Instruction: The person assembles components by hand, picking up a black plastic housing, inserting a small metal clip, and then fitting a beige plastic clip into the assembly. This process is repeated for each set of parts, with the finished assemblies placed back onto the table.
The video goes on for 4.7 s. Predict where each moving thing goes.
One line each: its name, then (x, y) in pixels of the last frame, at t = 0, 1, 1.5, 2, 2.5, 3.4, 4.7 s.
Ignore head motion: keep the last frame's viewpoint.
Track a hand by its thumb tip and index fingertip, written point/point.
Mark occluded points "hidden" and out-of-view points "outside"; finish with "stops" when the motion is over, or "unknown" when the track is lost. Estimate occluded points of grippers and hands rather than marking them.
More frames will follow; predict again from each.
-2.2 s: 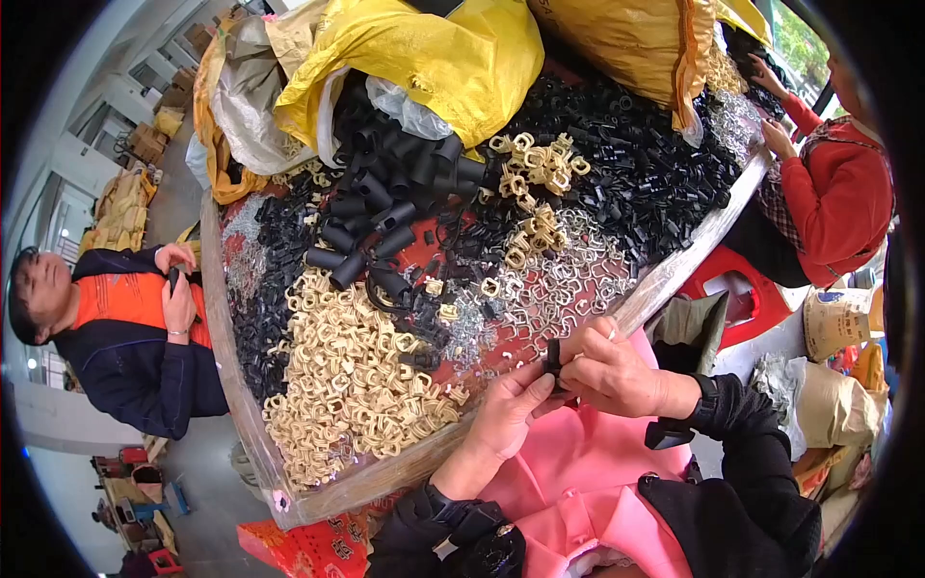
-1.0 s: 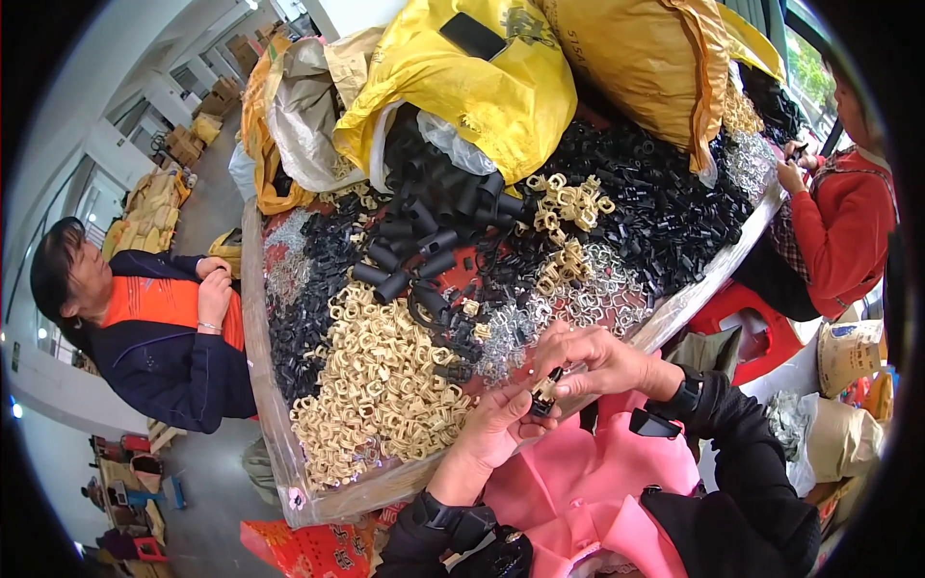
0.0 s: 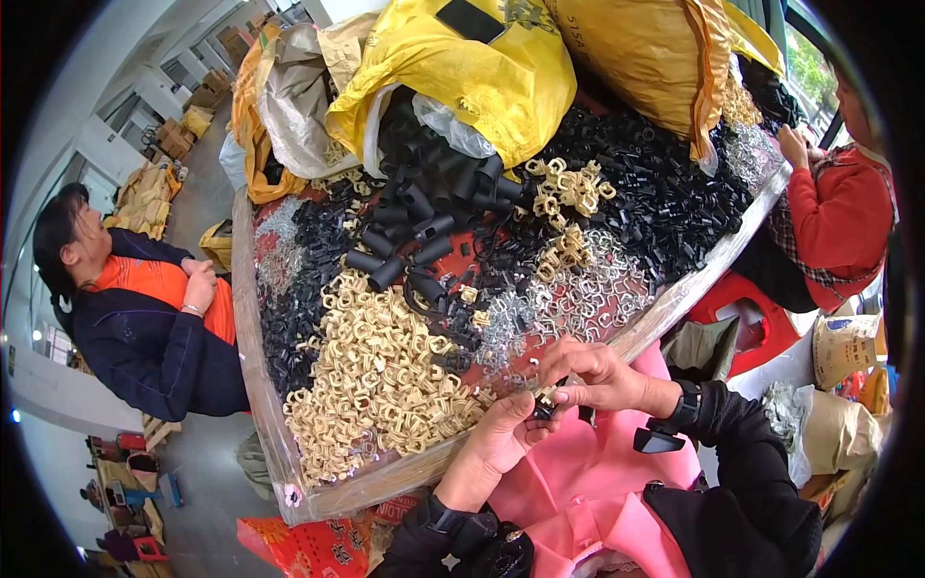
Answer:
black plastic core with beige clip: (545, 403) (508, 396) (513, 376) (536, 372) (516, 371) (513, 366) (548, 395)
black tubular housing with strap: (509, 189) (509, 189) (509, 189) (509, 189) (509, 189) (627, 231) (583, 396)
left hand: (524, 396)/(551, 397) (501, 405)/(511, 390) (510, 387)/(509, 370) (528, 384)/(532, 369) (510, 383)/(522, 370) (505, 376)/(512, 362) (558, 400)/(554, 377)
right hand: (555, 401)/(548, 388) (518, 329)/(521, 319) (536, 361)/(537, 365) (550, 381)/(553, 375) (542, 371)/(539, 350) (633, 210)/(613, 208) (571, 370)/(557, 366)

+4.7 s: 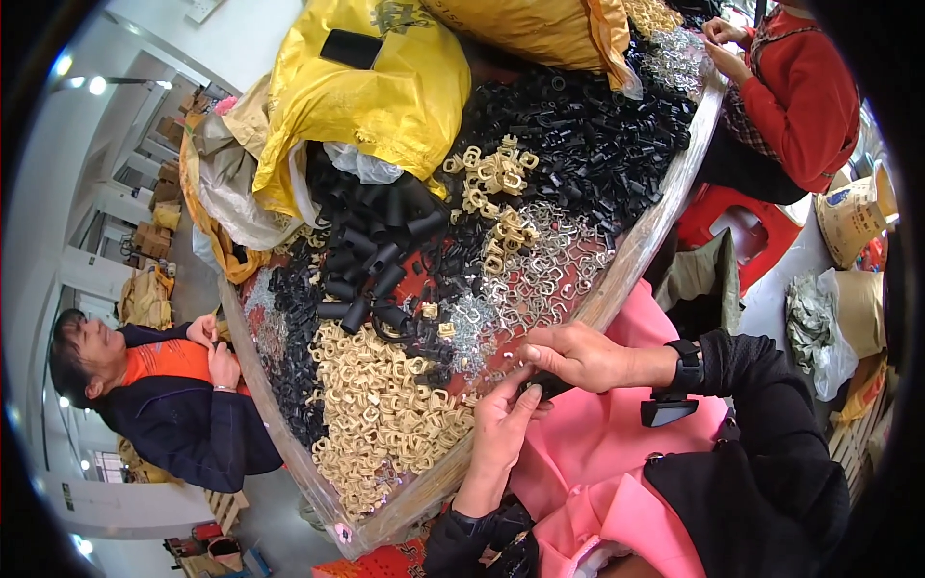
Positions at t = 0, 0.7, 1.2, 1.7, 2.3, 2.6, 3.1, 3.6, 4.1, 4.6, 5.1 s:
black tubular housing with strap: (551, 383) (611, 358) (667, 321) hidden hidden hidden hidden hidden hidden hidden hidden
black tubular housing with strap: hidden hidden hidden hidden (308, 424) (424, 372) (569, 358) (556, 367) (564, 378) (570, 383) (555, 384)
left hand: (538, 388)/(533, 364) (593, 380)/(577, 331) (565, 375)/(560, 342) (327, 380)/(304, 379) (315, 415)/(292, 409) (433, 369)/(382, 331) (589, 368)/(562, 313) (583, 376)/(561, 334) (589, 388)/(573, 343) (587, 398)/(574, 355) (581, 403)/(572, 366)
right hand: (530, 361)/(524, 357) (616, 397)/(574, 347) (664, 352)/(650, 324) (675, 332)/(669, 308) (674, 329)/(668, 306) (655, 341)/(641, 322) (614, 361)/(604, 344) (631, 373)/(600, 353) (655, 411)/(611, 391) (613, 392)/(601, 393) (630, 406)/(596, 406)

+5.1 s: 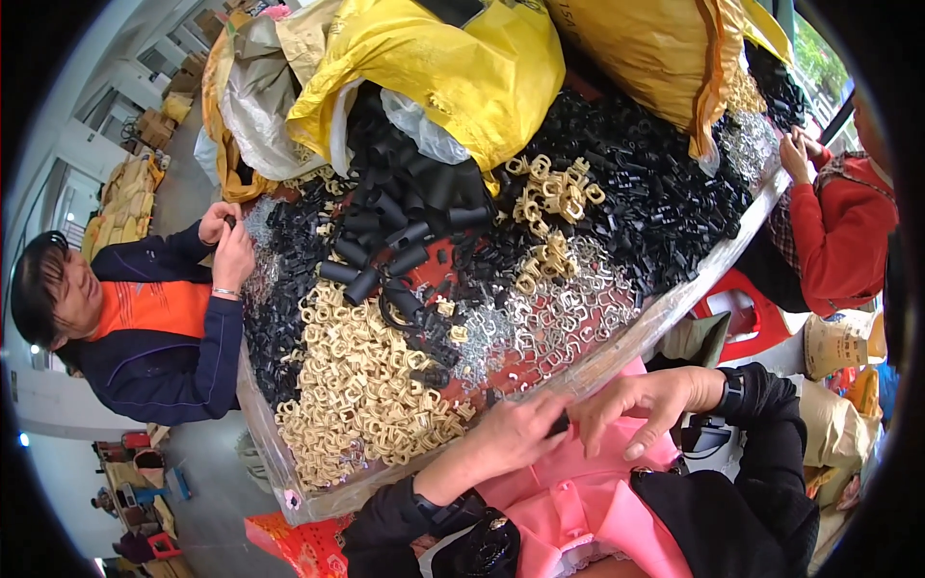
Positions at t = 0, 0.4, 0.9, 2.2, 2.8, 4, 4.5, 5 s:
black tubular housing with strap: (556, 423) (559, 426) (460, 387) (520, 367) (534, 332) (572, 304) (570, 299) (536, 317)
black plastic core with beige clip: hidden hidden (572, 374) (413, 328) (463, 377) (468, 392) (491, 379) (523, 375)
left hand: (569, 443)/(571, 406) (560, 440)/(569, 401) (462, 401)/(454, 372) (416, 335)/(417, 312) (456, 381)/(471, 353) (469, 399)/(465, 359) (505, 399)/(493, 358) (529, 393)/(526, 362)
right hand: (625, 468)/(594, 459) (615, 470)/(598, 456) (606, 395)/(595, 382) (552, 389)/(535, 361) (542, 355)/(535, 324) (584, 309)/(563, 291) (575, 323)/(580, 287) (549, 395)/(540, 370)

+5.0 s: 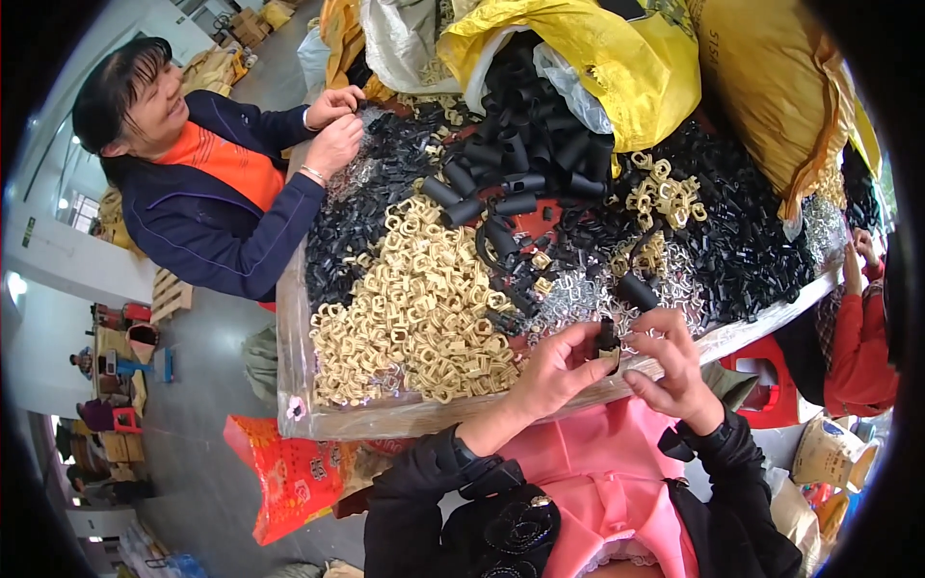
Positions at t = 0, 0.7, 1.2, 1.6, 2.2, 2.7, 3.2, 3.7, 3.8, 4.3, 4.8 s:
black tubular housing with strap: (637, 293) (637, 293) (639, 294) (640, 292) (656, 290) (649, 305) stops
black plastic core with beige clip: (607, 344) (596, 344) (556, 337) (538, 337) (529, 335) (536, 344) (542, 350) (551, 356) (557, 361) (580, 377) (593, 376)
left hand: (610, 362)/(611, 334) (594, 356)/(608, 334) (544, 334)/(564, 329) (523, 326)/(543, 328) (518, 323)/(534, 325) (520, 330)/(535, 336) (525, 331)/(542, 342) (535, 338)/(552, 349) (541, 341)/(558, 353) (565, 358)/(575, 366) (573, 367)/(582, 365)
right hand: (627, 370)/(633, 340) (630, 368)/(639, 338) (656, 329)/(659, 304) (656, 312)/(661, 285) (664, 310)/(675, 283) (656, 322)/(670, 297) (652, 326)/(665, 302) (638, 339)/(647, 315) (618, 357)/(621, 330) (597, 394)/(598, 370) (620, 369)/(615, 372)

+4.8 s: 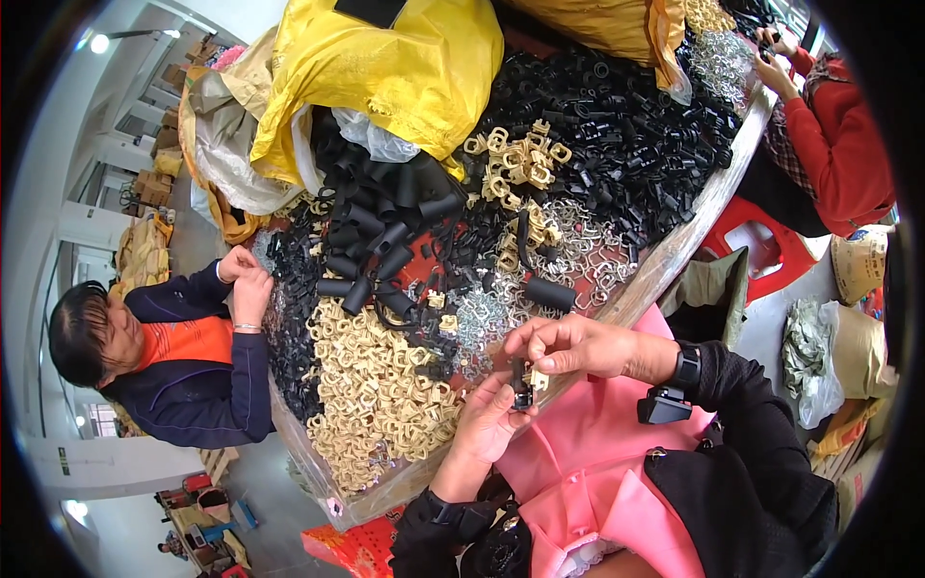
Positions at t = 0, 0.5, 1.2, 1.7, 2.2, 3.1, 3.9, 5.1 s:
black plastic core with beige clip: (525, 386) (531, 385) (537, 395) (539, 399) (539, 397) (336, 463) (485, 409) (520, 369)
left hand: (504, 386)/(519, 374) (508, 386)/(530, 379) (516, 391)/(537, 392) (519, 391)/(540, 396) (519, 391)/(542, 390) (344, 480)/(344, 447) (484, 422)/(485, 391) (521, 381)/(527, 359)

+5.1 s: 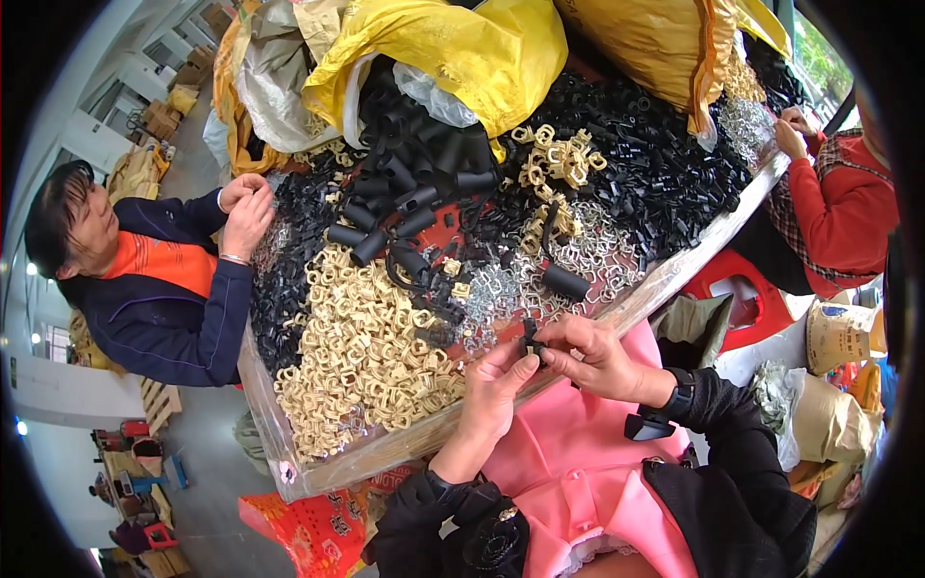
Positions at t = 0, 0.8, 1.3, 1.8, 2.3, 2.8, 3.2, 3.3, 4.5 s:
black tubular housing with strap: (565, 283) (565, 278) (633, 222) (603, 276) (561, 359) (558, 367) (562, 365) (564, 364) (574, 364)
black plastic core with beige clip: (530, 342) (511, 348) (499, 351) (501, 349) (528, 367) (532, 370) (534, 367) (535, 365) hidden
left hand: (530, 355)/(536, 337) (500, 352)/(512, 340) (488, 359)/(499, 343) (487, 354)/(495, 336) (529, 374)/(527, 352) (537, 375)/(533, 354) (536, 367)/(537, 351) (537, 366)/(538, 351) (556, 348)/(536, 307)
right hand: (543, 360)/(541, 339) (580, 291)/(573, 262) (613, 227)/(599, 213) (592, 287)/(592, 264) (554, 365)/(547, 345) (556, 363)/(551, 349) (561, 342)/(555, 340) (562, 340)/(555, 341) (573, 416)/(538, 326)

